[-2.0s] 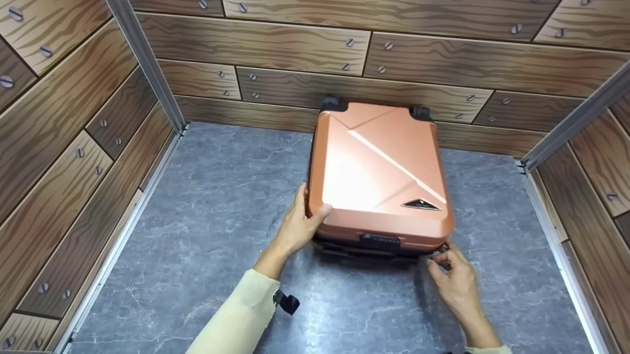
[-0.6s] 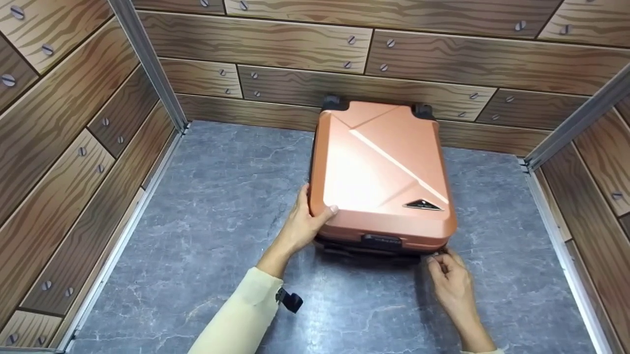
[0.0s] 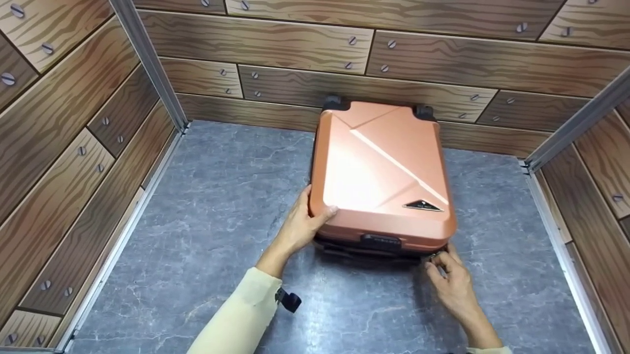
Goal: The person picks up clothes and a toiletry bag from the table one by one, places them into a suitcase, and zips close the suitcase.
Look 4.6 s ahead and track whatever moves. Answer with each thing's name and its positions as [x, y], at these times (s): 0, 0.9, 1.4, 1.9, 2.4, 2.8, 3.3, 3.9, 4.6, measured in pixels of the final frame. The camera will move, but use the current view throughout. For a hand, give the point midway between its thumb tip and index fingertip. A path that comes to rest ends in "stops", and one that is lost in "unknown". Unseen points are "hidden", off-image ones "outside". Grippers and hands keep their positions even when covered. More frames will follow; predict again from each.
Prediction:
right hand: [435, 269] [441, 266] [424, 267] [417, 268] [400, 267] [399, 267] [386, 266] [368, 262] [360, 263]

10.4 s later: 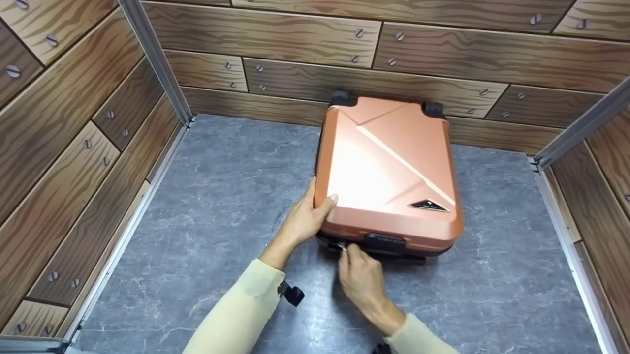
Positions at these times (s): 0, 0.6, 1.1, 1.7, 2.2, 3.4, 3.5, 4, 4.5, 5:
rose-gold hard-shell suitcase: [387, 174] [389, 176] [389, 176] [388, 175] [389, 175] [390, 176] [390, 176] [390, 176] [383, 178] [372, 180]
left hand: [332, 188] [335, 189] [336, 189] [334, 187] [336, 188] [336, 187] [336, 183] [337, 176] [333, 186] [333, 204]
right hand: [352, 259] [353, 260] [340, 257] [339, 258] [343, 261] [373, 247] [395, 241] [465, 208] [464, 202] [456, 188]

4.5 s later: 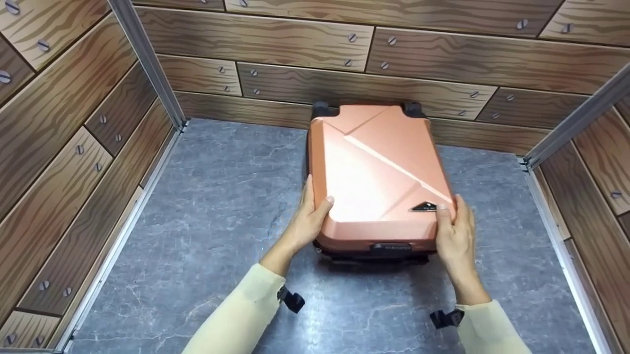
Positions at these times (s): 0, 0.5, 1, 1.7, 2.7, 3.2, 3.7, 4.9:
rose-gold hard-shell suitcase: [377, 180] [367, 182] [361, 183] [365, 182] [369, 185] [371, 186] [370, 186] [363, 177]
left hand: [328, 189] [329, 207] [329, 209] [305, 157] [303, 171] [300, 162] [301, 168] [307, 203]
right hand: [456, 203] [449, 189] [451, 191] [427, 217] [437, 194] [440, 205] [435, 215] [439, 184]

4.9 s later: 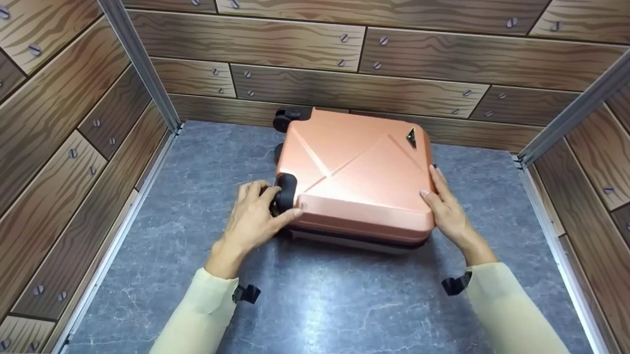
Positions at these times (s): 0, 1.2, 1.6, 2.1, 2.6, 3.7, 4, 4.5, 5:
left hand: [301, 203] [308, 198] [307, 197] [307, 197] [306, 196] [313, 195] [317, 197] [305, 194] [289, 199]
right hand: [432, 182] [436, 232] [432, 240] [431, 245] [420, 253] [427, 242] stops

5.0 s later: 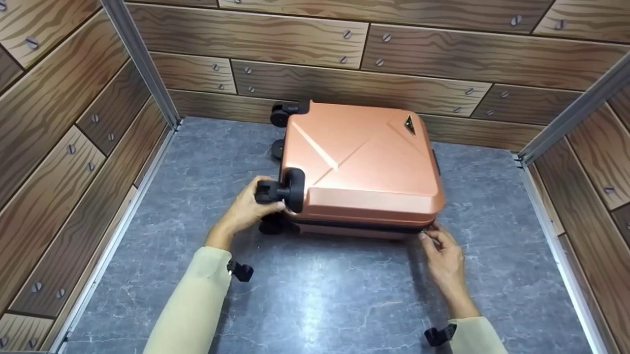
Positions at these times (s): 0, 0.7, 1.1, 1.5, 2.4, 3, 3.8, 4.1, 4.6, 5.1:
left hand: [290, 197] [293, 192] [295, 194] [294, 195] [320, 191] [327, 196] stops
right hand: [428, 238] [427, 241] [418, 245] [413, 244] [404, 246] [411, 245] [391, 245] [382, 246] [375, 244] [361, 244]

